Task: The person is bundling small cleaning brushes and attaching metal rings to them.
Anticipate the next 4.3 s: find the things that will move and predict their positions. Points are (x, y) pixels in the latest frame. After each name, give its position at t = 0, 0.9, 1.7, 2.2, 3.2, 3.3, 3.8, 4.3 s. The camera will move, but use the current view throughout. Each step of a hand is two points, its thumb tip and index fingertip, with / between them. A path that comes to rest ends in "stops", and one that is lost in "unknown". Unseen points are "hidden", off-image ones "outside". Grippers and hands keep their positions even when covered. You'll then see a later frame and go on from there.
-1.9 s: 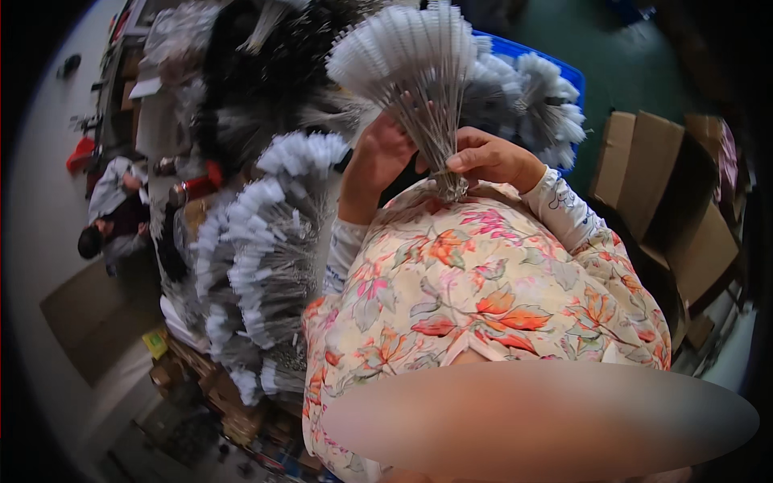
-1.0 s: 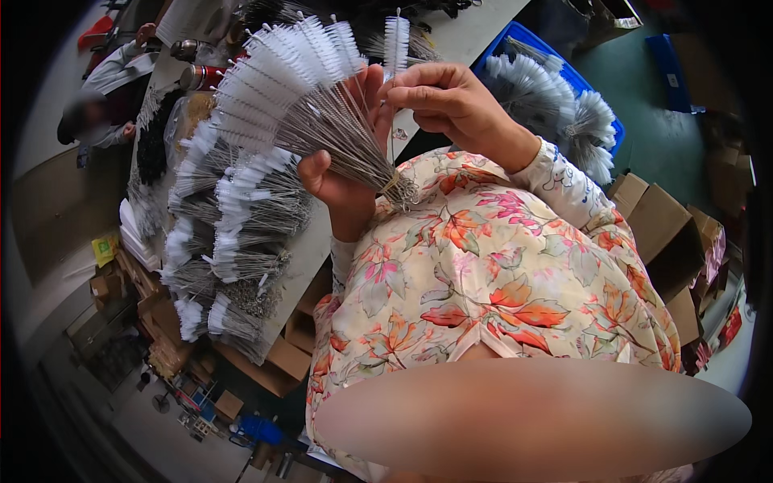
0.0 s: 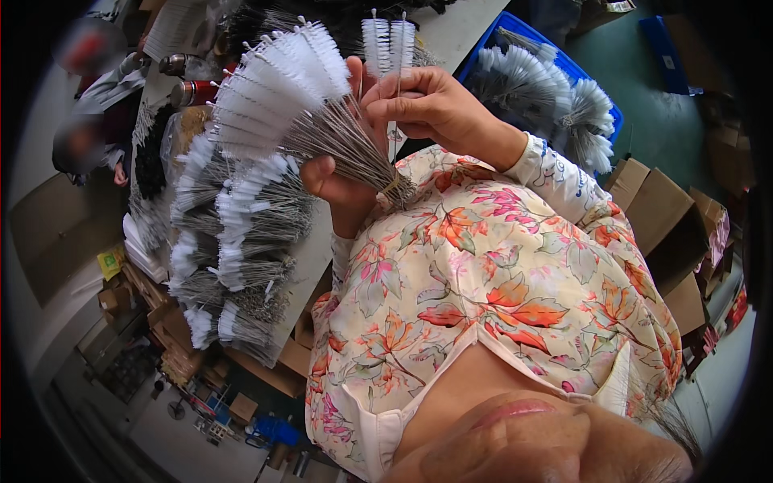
bundle of white wire brushes: (308, 115) (315, 119) (260, 148) (208, 170) (270, 106) (264, 110) (287, 90) (225, 149)
yellow rubber band: (391, 184) (356, 169) (322, 157) (350, 78) hidden hidden hidden hidden
yellow rubber band: hidden hidden hidden hidden (302, 163) (294, 167) (316, 162) (348, 88)
left hand: (322, 159)/(342, 74) (285, 139)/(320, 103) (256, 135)/(274, 124) (208, 157)/(216, 147) (247, 115)/(270, 83) (236, 125)/(259, 84) (269, 105)/(296, 87) (239, 130)/(252, 110)
right hand: (374, 108)/(370, 105) (391, 163)/(372, 157) (380, 194)/(398, 184) (385, 80)/(374, 100) (306, 126)/(282, 116) (308, 140)/(284, 130) (331, 165)/(320, 161) (373, 99)/(367, 100)

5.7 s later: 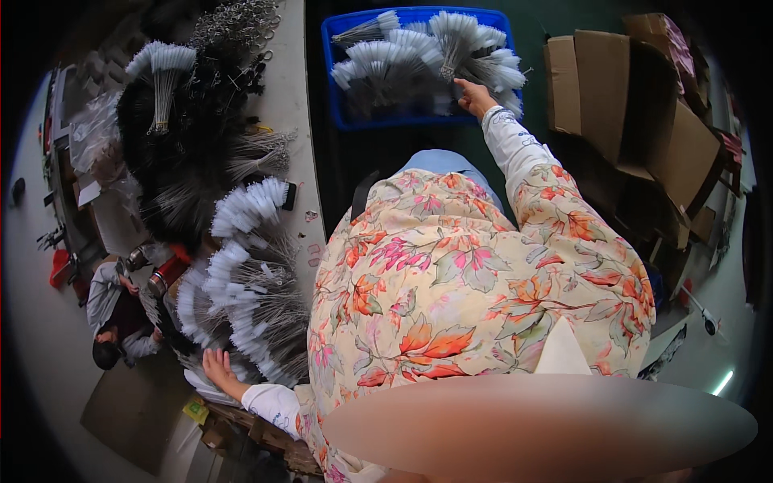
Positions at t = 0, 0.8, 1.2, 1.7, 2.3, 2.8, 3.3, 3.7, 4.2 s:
bundle of white wire brushes: (455, 43) (435, 24) (233, 222) (236, 276) (236, 349) (208, 366) (197, 291) (188, 364) (188, 364)
yellow rubber band: hidden (438, 64) (303, 239) (304, 271) (286, 303) (258, 187) (247, 248) (242, 298) (242, 354)
left hand: (211, 349)/(209, 347) (302, 234)/(301, 216) (234, 239)/(258, 173) (253, 266)/(250, 225) (240, 313)/(235, 302) (199, 332)/(193, 340) (219, 273)/(189, 297) (214, 342)/(203, 311) (228, 347)/(223, 338)
right hand: (457, 76)/(466, 83) (450, 68)/(454, 75) (326, 241)/(323, 236) (324, 252)/(309, 258) (304, 286)/(302, 286) (266, 181)/(287, 180) (303, 175)/(307, 178) (251, 308)/(251, 314) (241, 355)/(218, 372)

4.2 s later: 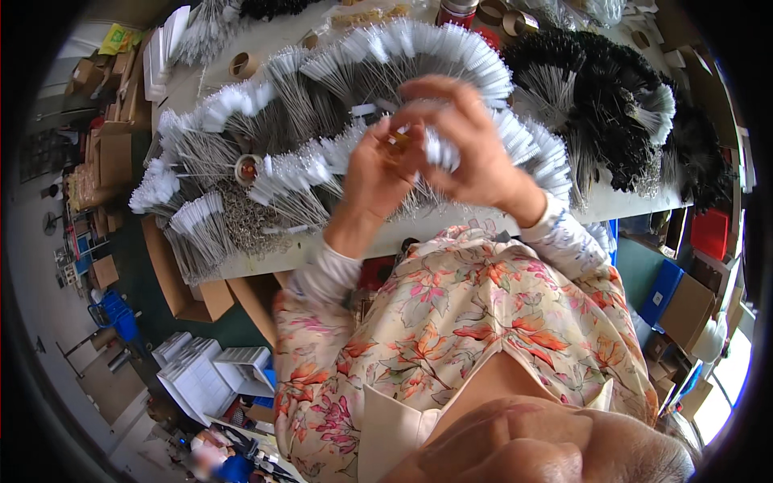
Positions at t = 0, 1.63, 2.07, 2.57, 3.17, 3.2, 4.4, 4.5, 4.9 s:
left hand: (386, 116)/(403, 113) (393, 41)/(398, 28) (390, 84)/(407, 61) (383, 93)/(403, 67) (391, 296)/(390, 288) (385, 302)/(385, 295) (300, 299)/(303, 293) (305, 313)/(306, 309) (330, 325)/(331, 324)
right hand: (417, 147)/(403, 109) (379, 54)/(385, 48) (551, 53)/(530, 47) (581, 269)/(575, 265) (537, 236)/(536, 230) (537, 240)/(535, 235) (328, 290)/(332, 289) (328, 290)/(334, 288) (335, 285)/(338, 286)

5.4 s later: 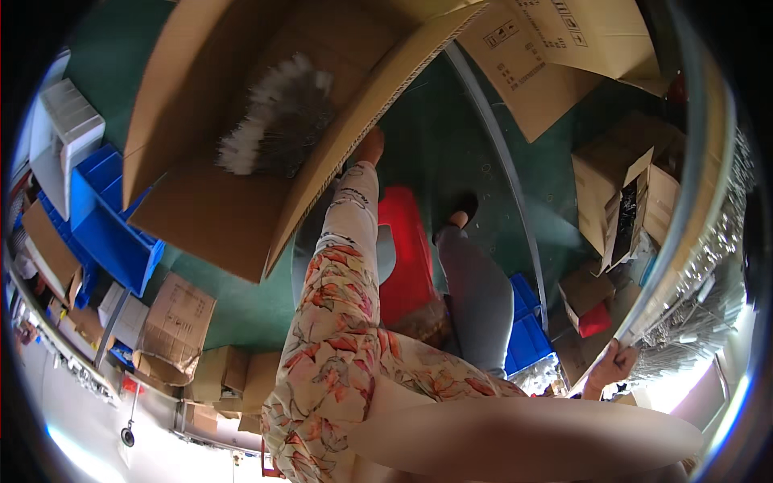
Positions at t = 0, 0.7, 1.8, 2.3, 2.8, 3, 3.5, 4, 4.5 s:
red plastic stool: (407, 266) (407, 266) (396, 233) hidden hidden hidden hidden hidden hidden
left hand: (378, 125)/(375, 127) (406, 151)/(404, 147) (413, 273)/(409, 267) (453, 266)/(443, 256) (519, 191)/(507, 176) (521, 193)/(510, 175) (635, 337)/(632, 311) unknown
right hand: (616, 338)/(615, 360) (537, 262)/(540, 292) (599, 316)/(606, 317) (592, 319)/(603, 316) (598, 312)/(606, 311) (608, 311)/(614, 311) (635, 323)/(648, 318) (715, 329)/(717, 315) (745, 240)/(740, 234)

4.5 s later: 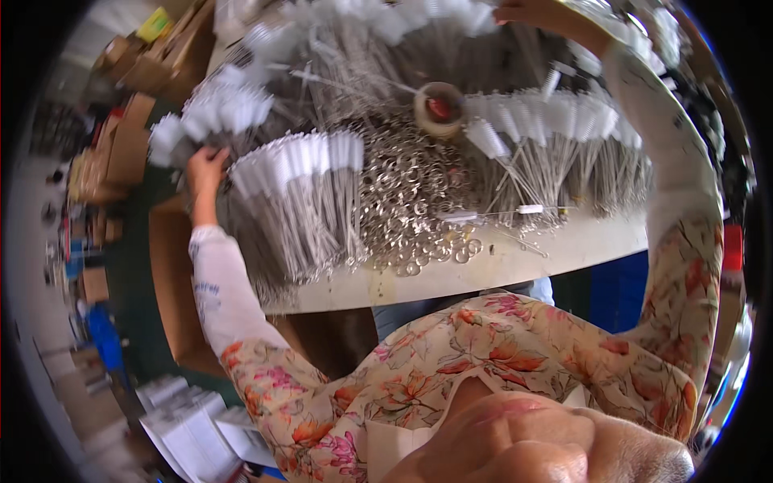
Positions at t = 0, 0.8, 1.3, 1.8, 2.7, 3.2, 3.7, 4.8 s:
bundle of white wire brushes: (236, 117) (236, 117) (236, 117) (236, 117) (218, 107) (213, 105) (183, 161) (178, 176)
white wire brush: hidden hidden hidden hidden hidden hidden (249, 244) (345, 284)
left hand: (227, 150)/(221, 154) (207, 141)/(206, 156) (240, 119)/(243, 115) (211, 165)/(204, 157) (216, 132)/(194, 114) (222, 137)/(219, 124) (137, 162)/(172, 98) (129, 148)/(132, 157)
right hand: (498, 17)/(503, 19) (475, 17)/(481, 19) outside outside (366, 8)/(369, 27) (295, 53)/(301, 57) (257, 177)/(215, 193) (366, 284)/(369, 270)

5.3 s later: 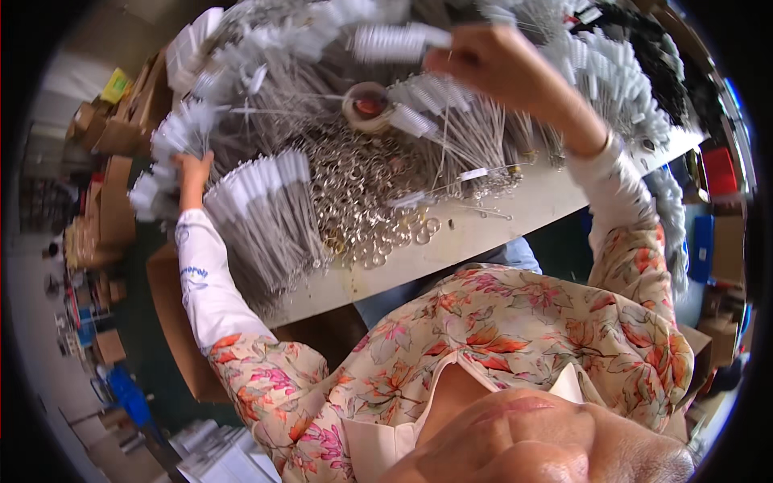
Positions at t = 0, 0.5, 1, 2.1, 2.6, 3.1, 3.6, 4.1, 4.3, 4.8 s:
white wire brush: hidden hidden (114, 143) hidden (370, 154) (343, 189) (374, 195) (469, 152) outside outside
white wire brush: hidden hidden hidden hidden hidden hidden (529, 160) (576, 78) (528, 28) (493, 22)
left hand: (207, 150)/(167, 157) (202, 154)/(193, 161) (140, 156)/(143, 152) (278, 246)/(289, 236) (369, 199)/(377, 191) (354, 226)/(365, 221) (379, 235)/(392, 231) (482, 184)/(483, 157) (494, 64)/(492, 63) (410, 17)/(387, 11)
right hand: (435, 65)/(440, 57) outside outside outside outside (586, 62)/(581, 56) (538, 172)/(537, 162) (526, 132)/(515, 127) (500, 81)/(478, 72) (514, 7)/(522, 4)

